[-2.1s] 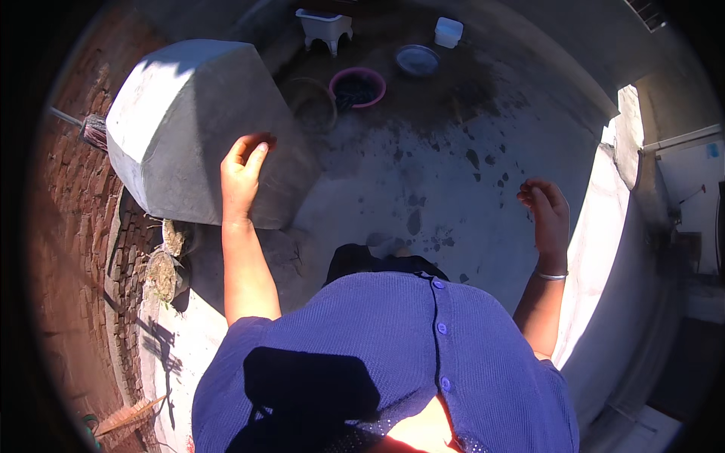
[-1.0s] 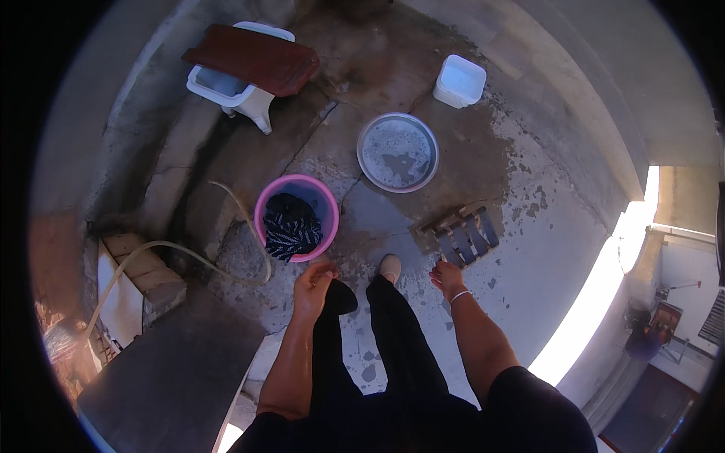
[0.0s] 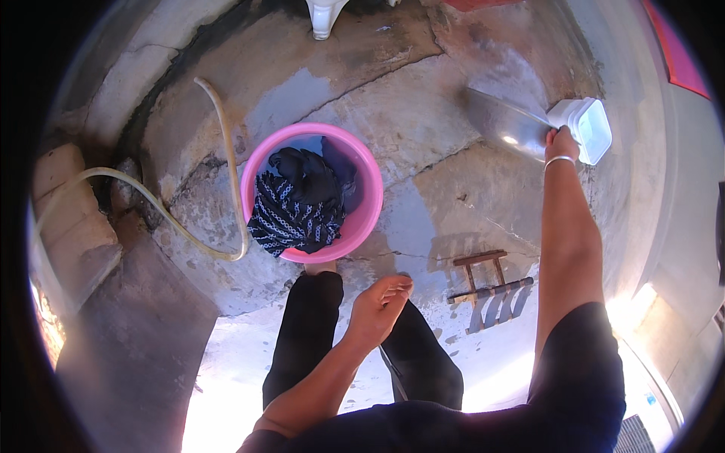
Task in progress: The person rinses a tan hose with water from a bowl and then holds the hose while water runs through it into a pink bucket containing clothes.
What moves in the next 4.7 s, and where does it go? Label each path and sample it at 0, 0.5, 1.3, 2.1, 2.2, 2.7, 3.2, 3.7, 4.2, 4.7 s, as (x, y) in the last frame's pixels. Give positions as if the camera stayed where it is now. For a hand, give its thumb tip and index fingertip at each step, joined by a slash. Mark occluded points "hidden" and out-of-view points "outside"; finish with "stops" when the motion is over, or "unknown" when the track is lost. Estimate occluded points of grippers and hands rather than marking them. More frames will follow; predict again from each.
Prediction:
stainless steel basin: (510, 122) (562, 123) (456, 147) stops
tan rubber hose: (215, 254) (215, 254) (189, 239) hidden hidden hidden outside outside outside outside
left hand: (407, 295)/(410, 283) (416, 309)/(419, 300) (219, 187)/(215, 189) unknown
right hand: (564, 128)/(561, 128) (590, 138)/(593, 140) (434, 231)/(430, 226) unknown

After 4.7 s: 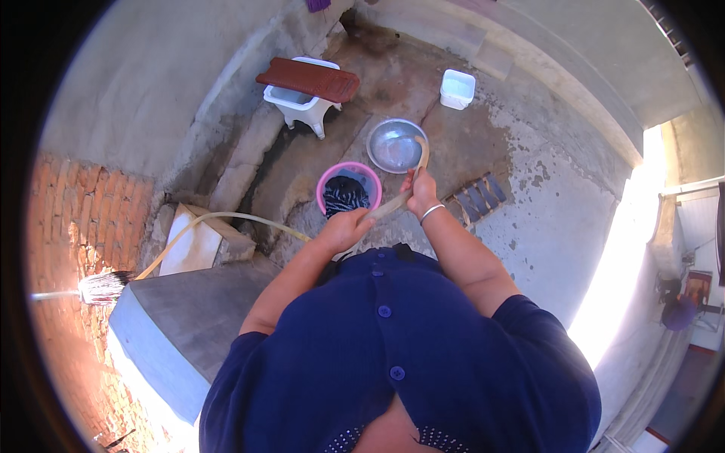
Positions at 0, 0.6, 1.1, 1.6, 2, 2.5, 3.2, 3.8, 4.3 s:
tan rubber hose: (306, 239) (299, 239) (279, 233) (289, 237) (292, 246) (293, 239) (278, 213) (296, 204) (335, 138)
left hand: (373, 222)/(370, 217) (371, 219)/(368, 214) (359, 212)/(357, 208) (367, 217)/(365, 211) (369, 228)/(364, 220) (366, 226)/(362, 216) (343, 196)/(344, 188) (359, 180)/(354, 171) (424, 72)/(411, 63)
right hand: (422, 167)/(409, 171) (421, 164)/(408, 168) (417, 162)/(404, 166) (423, 160)/(409, 165) (413, 165)/(399, 171) (412, 161)/(399, 168) (407, 146)/(394, 149) (423, 120)/(417, 122) outside

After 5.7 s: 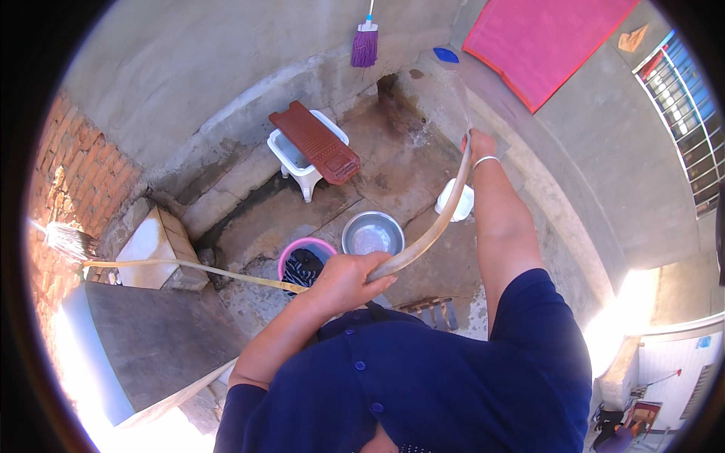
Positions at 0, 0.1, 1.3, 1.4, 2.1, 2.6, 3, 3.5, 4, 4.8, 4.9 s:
tan rubber hose: (290, 287) (290, 289) (289, 289) (289, 289) (289, 288) (290, 286) (298, 285) (297, 289) (270, 298) (253, 323) (263, 325)
left hand: (390, 282)/(388, 261) (391, 284)/(389, 263) (392, 282)/(389, 263) (390, 283)/(389, 263) (388, 279)/(385, 261) (390, 278)/(387, 260) (401, 283)/(399, 264) (396, 301)/(397, 283) (338, 321)/(341, 304) (305, 329)/(304, 317) (310, 337)/(311, 323)
right hand: (471, 130)/(466, 134) (470, 137)/(464, 141) (464, 121)/(459, 128) (464, 121)/(459, 128) (451, 111)/(446, 118) (466, 126)/(460, 134) (491, 158)/(484, 163) (458, 164)/(454, 173) (422, 206)/(418, 212) (338, 294)/(326, 295) (343, 299)/(331, 301)

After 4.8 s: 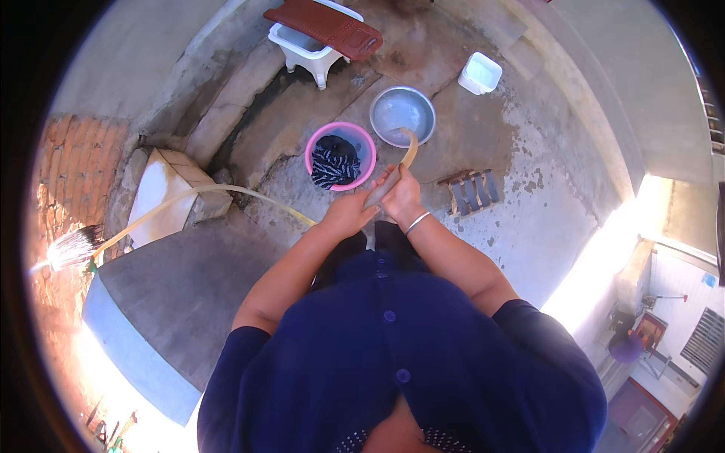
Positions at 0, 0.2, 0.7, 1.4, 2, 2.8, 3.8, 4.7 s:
tan rubber hose: (307, 221) (321, 220) (329, 240) (312, 260) (297, 268) (297, 269) (281, 253) (327, 131)
left hand: (372, 211)/(367, 198) (380, 218)/(376, 203) (404, 232)/(396, 214) (390, 260)/(391, 233) (381, 267)/(383, 242) (381, 268)/(384, 241) (365, 251)/(366, 229) (339, 89)/(342, 90)
right hand: (401, 165)/(388, 168) (408, 169)/(396, 173) (430, 178)/(418, 182) (424, 206)/(410, 209) (418, 212)/(403, 213) (416, 218)/(403, 217) (405, 201)/(392, 205) (392, 119)/(380, 117)

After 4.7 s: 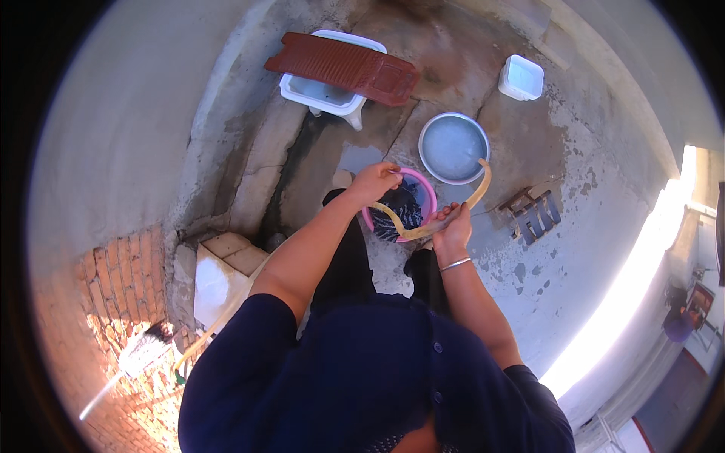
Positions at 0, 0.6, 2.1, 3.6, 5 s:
tan rubber hose: (399, 229) (351, 153) (352, 140) (341, 155) (330, 121)
small round drain plug: hidden hidden (330, 61) (299, 29) (321, 59)
left hand: (399, 177)/(400, 170) (353, 106)/(356, 109) (332, 84)/(330, 75) (364, 112)/(373, 117) (329, 86)/(329, 75)
right hand: (466, 202)/(454, 204) (409, 138)/(400, 134) (400, 133)/(393, 129) (353, 155)/(346, 161) (338, 136)/(331, 138)

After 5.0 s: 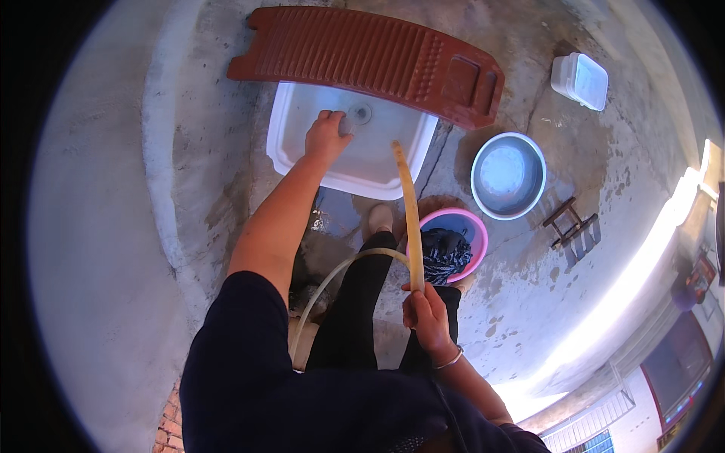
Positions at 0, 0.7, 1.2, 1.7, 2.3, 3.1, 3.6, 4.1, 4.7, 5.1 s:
tan rubber hose: (391, 253) (396, 223) (407, 290) (451, 382) (449, 423) (442, 432) (444, 436) outside (411, 452) outside
small round drain plug: (343, 126) (361, 108) hidden hidden hidden hidden hidden hidden hidden hidden
left hand: (347, 135)/(342, 114) (356, 123)/(351, 106) (382, 231)/(386, 224) (498, 373)/(491, 371) (520, 422)/(510, 410) (524, 423)/(512, 414) (515, 429)/(503, 420) (474, 451)/(467, 436) outside/(461, 439) outside/(461, 449)
right hand: (418, 292)/(405, 290) (423, 283)/(412, 277) (427, 298)/(413, 297) (558, 308)/(544, 314) (573, 362)/(564, 367) (578, 363)/(571, 368) (567, 369)/(555, 376) outside outside outside

